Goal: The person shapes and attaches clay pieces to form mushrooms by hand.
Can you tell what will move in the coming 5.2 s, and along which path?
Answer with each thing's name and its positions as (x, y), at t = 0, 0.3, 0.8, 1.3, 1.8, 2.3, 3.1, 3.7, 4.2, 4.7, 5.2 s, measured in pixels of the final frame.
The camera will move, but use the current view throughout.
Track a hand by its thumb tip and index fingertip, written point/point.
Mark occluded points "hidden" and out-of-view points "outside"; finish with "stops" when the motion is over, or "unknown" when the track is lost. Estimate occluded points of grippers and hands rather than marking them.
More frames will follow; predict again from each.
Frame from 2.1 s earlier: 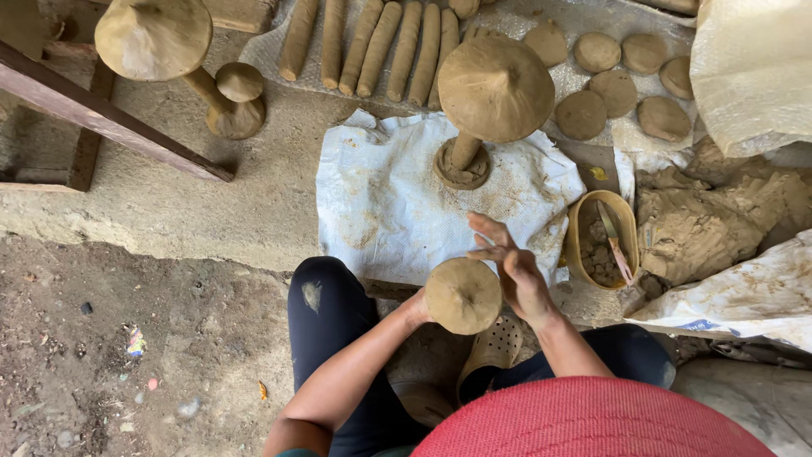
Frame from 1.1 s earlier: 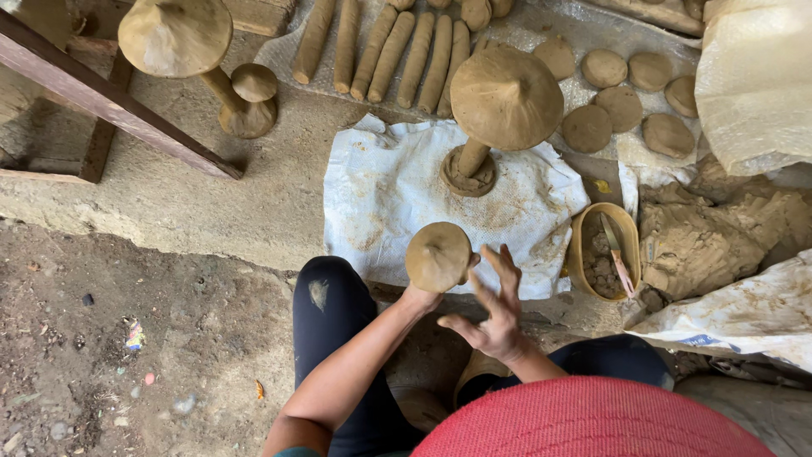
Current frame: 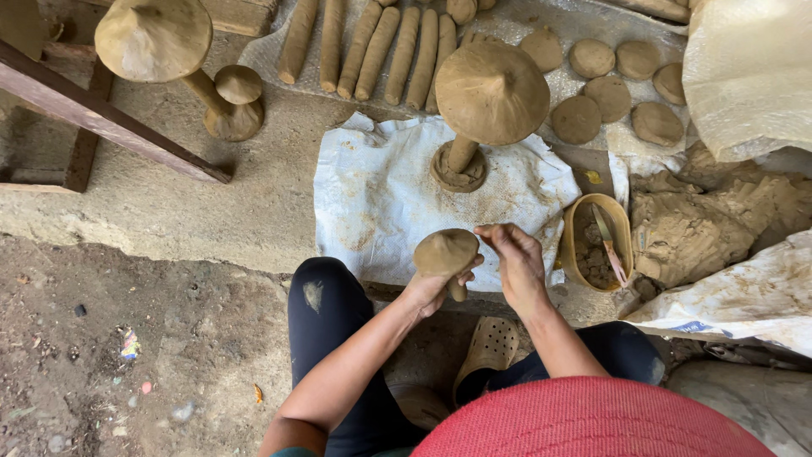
small clay mushroom: (448, 256) (464, 254) (480, 250) (479, 250) (479, 251) stops
left hand: (472, 261)/(473, 253) (471, 259)/(483, 250) (470, 254)/(490, 258) (470, 257)/(488, 258) (473, 259)/(492, 260) (473, 258)/(492, 260) (474, 262)/(491, 263) (478, 266)/(492, 266) stops
right hand: (499, 231)/(493, 243) (499, 232)/(490, 214) (489, 237)/(483, 233) (488, 238)/(482, 227) (492, 244)/(476, 221) (493, 247)/(482, 225) (500, 242)/(483, 225) (491, 253)/(480, 233) (488, 254)/(479, 232) (482, 249)/(478, 234) (480, 246)/(479, 232)

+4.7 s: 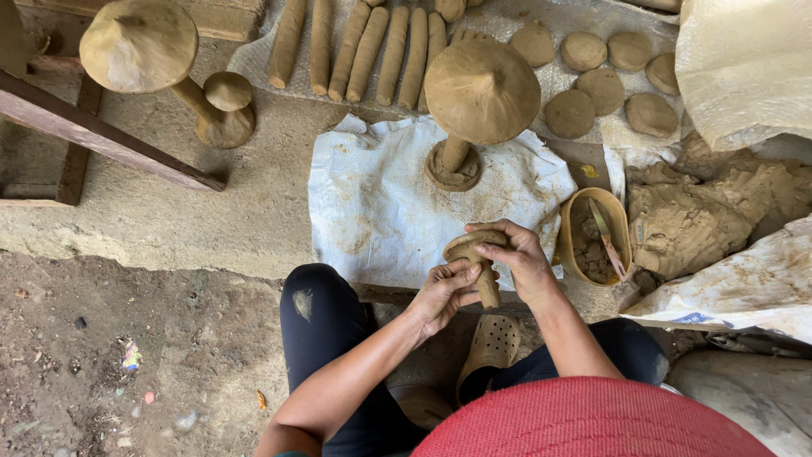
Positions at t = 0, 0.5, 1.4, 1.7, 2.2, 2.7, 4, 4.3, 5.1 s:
small clay mushroom: (480, 255) (480, 254) (472, 256) (475, 255) (472, 255) (462, 255) (445, 280) (446, 271) (448, 272)
left hand: (476, 268)/(485, 267) (477, 269)/(484, 267) (466, 262)/(483, 265) (465, 258)/(485, 266) (465, 257)/(486, 267) (473, 276)/(477, 261) (456, 292)/(460, 267) (456, 281)/(454, 261) (460, 277)/(459, 268)
right hand: (479, 248)/(474, 233) (476, 245)/(474, 230) (486, 236)/(483, 215) (492, 240)/(490, 214) (489, 241)/(481, 219) (497, 249)/(488, 232) (459, 283)/(452, 267) (452, 290)/(450, 262) (454, 278)/(448, 258)

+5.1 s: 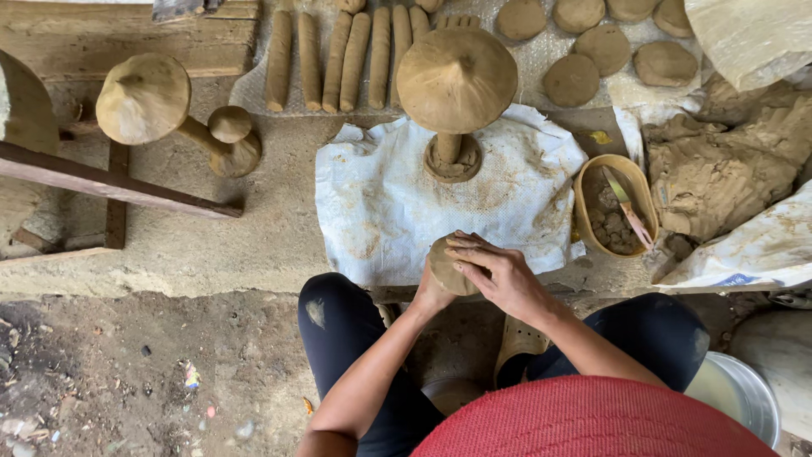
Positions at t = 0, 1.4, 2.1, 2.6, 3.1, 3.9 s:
small clay mushroom: (457, 265) (460, 275) (465, 282) (452, 268) (456, 278) (435, 251)
left hand: (474, 269)/(471, 260) (479, 280)/(476, 261) (486, 296)/(486, 269) (467, 272)/(461, 247) (474, 280)/(468, 251) (445, 250)/(447, 237)
right hand: (458, 272)/(449, 252) (466, 298)/(453, 257) (472, 306)/(460, 268) (456, 287)/(448, 262) (492, 237)/(451, 229) (435, 319)/(440, 272)

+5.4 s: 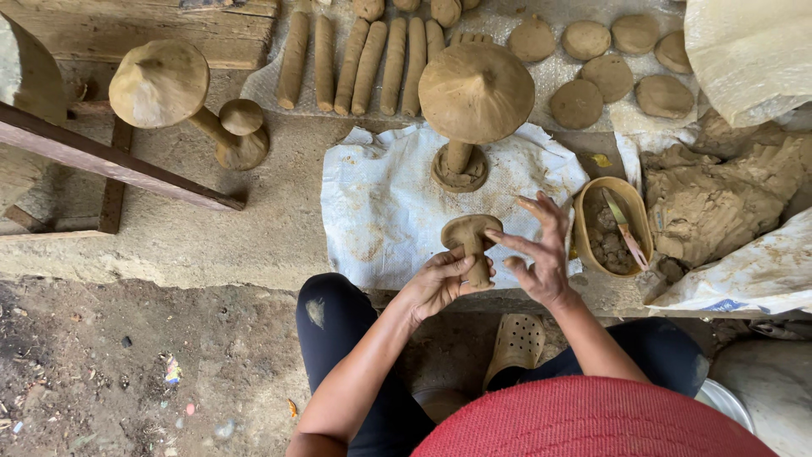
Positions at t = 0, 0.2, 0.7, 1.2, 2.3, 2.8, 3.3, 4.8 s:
small clay mushroom: (472, 241) (474, 242) (484, 248) (481, 248) (482, 252) (518, 160) (503, 151) (492, 154)
left hand: (468, 255)/(484, 247) (469, 261)/(485, 244) (479, 267)/(494, 254) (485, 269)/(494, 256) (467, 264)/(465, 241) (471, 258)/(462, 241) (473, 261)/(467, 245) (479, 213)/(484, 171)
right hand: (503, 256)/(494, 235) (496, 267)/(480, 247) (499, 232)/(493, 220) (496, 224)/(486, 223) (479, 266)/(484, 251) (504, 167)/(509, 150) (483, 156)/(489, 150) (473, 165)/(489, 148)

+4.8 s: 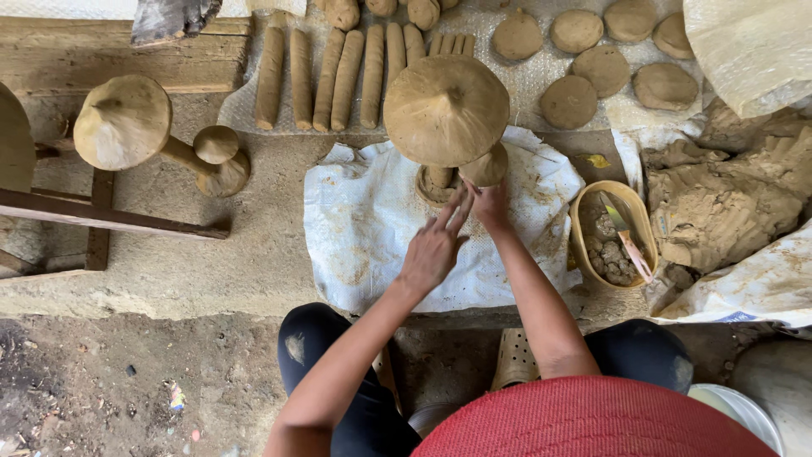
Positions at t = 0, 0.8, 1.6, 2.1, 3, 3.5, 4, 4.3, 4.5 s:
left hand: (466, 240)/(469, 196) (462, 175)/(437, 143) (453, 157)/(444, 139) (454, 158)/(440, 137) (460, 159)/(448, 142) (461, 160)/(446, 138) stops
right hand: (464, 179)/(480, 160) (457, 184)/(471, 167) (459, 179)/(476, 159) (454, 182)/(467, 162) (448, 196)/(472, 184) (458, 189)/(480, 173) (464, 179)/(475, 160) stops

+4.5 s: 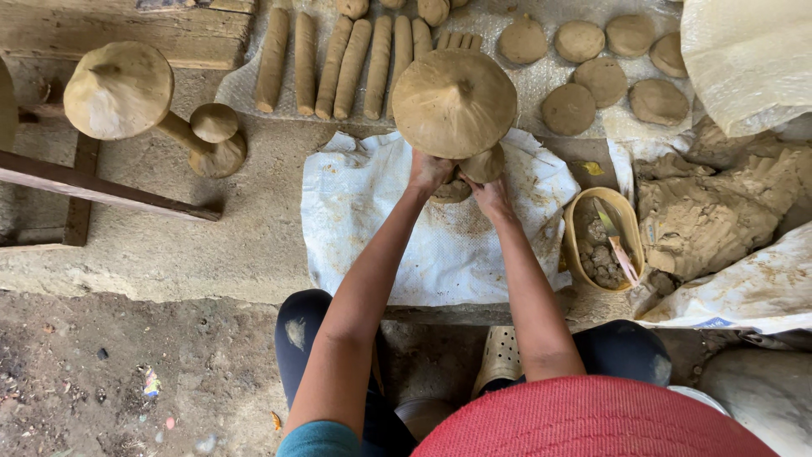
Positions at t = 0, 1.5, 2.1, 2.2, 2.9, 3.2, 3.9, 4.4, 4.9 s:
left hand: (468, 153)/(450, 127) (484, 193)/(469, 155) (470, 191)/(470, 153) (471, 192)/(471, 153) (471, 196)/(469, 157) (473, 200)/(469, 161) (483, 294)/(491, 282) (486, 297)/(490, 288) (490, 291)/(492, 282)
right hand: (459, 175)/(477, 154) (470, 180)/(474, 159) (462, 182)/(474, 159) (462, 183)/(476, 156) (464, 189)/(473, 166) (538, 215)/(538, 217) (763, 132)/(798, 135) (797, 138)/outside (765, 196)/(726, 206)

